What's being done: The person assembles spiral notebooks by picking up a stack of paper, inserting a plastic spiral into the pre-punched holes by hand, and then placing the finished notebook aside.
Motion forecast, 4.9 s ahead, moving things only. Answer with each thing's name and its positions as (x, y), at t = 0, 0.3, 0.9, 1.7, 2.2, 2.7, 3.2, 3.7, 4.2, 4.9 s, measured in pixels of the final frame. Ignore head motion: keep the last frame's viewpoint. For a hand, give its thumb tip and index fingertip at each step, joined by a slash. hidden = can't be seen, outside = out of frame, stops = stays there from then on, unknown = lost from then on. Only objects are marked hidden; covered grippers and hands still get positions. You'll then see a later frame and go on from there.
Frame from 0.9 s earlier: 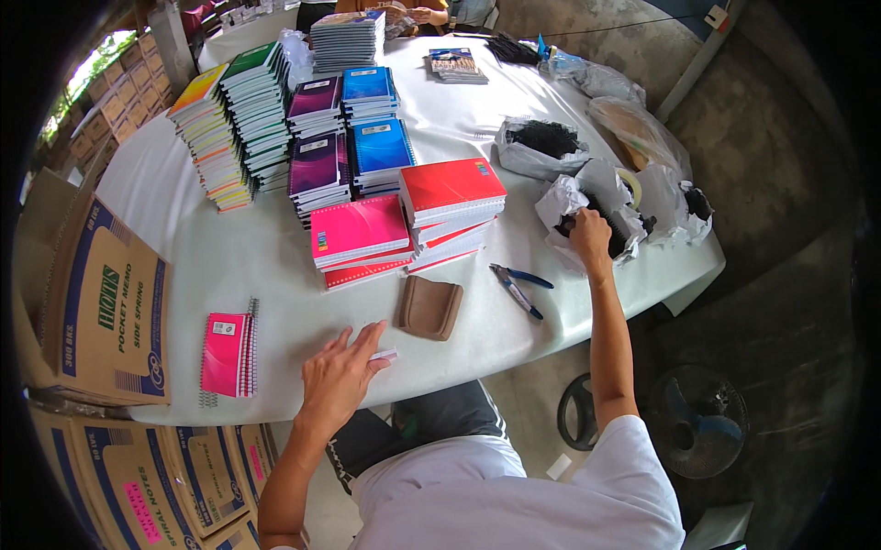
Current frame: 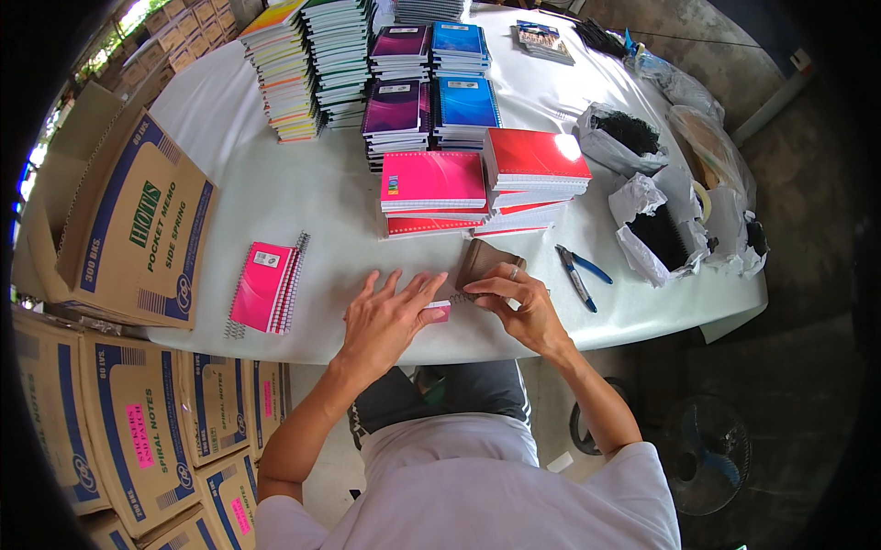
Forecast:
pink pocket notebook: (429, 312) (428, 312) (433, 313) (418, 313) (410, 308) (410, 301) (408, 301) (379, 289) (383, 276) (368, 279)
black spiral coil: (467, 298) (473, 305) (492, 309) (465, 308) (456, 308) (439, 293) (424, 299) (391, 269) (395, 281) (390, 281)
brown curved pad: (490, 267) (490, 267) (490, 267) (448, 287) (429, 279) (432, 272) (403, 275) (479, 252) (480, 278) (480, 278)
blue-handled pliers: (581, 274) (581, 274) (581, 274) (581, 274) (581, 274) (581, 274) (581, 274) (581, 274) (567, 274) (415, 345)
left hand: (437, 316)/(441, 271) (439, 317)/(441, 273) (440, 320)/(451, 282) (423, 324)/(420, 253) (410, 315)/(400, 242) (410, 308)/(363, 227) (402, 302)/(344, 232) (361, 285)/(358, 258) (393, 311)/(372, 270) (370, 316)/(354, 269)
right hand: (481, 303)/(470, 287) (480, 313)/(465, 298) (465, 319)/(462, 307) (476, 294)/(452, 289) (454, 288)/(435, 283) (452, 276)/(430, 274) (414, 282)/(403, 277) (482, 279)/(480, 257) (551, 289)/(556, 259) (428, 346)/(416, 323)

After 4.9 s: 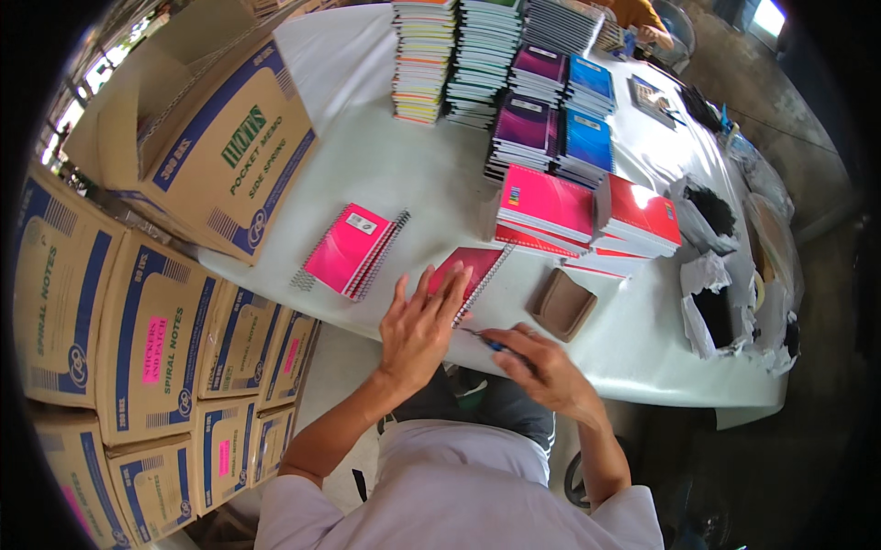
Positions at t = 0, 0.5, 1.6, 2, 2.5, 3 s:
pink pocket notebook: (465, 275) (349, 238) (338, 243) stops
black spiral coil: (483, 283) (366, 236) stops
blue-handled pliers: (501, 349) (642, 321) stops
left hand: (452, 310)/(458, 261) (370, 289)/(362, 225) (495, 236)/(491, 199) (508, 227)/(495, 182) (512, 225)/(491, 175) (495, 189)/(469, 166)
right hand: (505, 354)/(497, 330) (605, 288)/(607, 270) (533, 224)/(537, 213) (534, 225)/(537, 209) (533, 220)/(537, 205) (544, 233)/(546, 197)

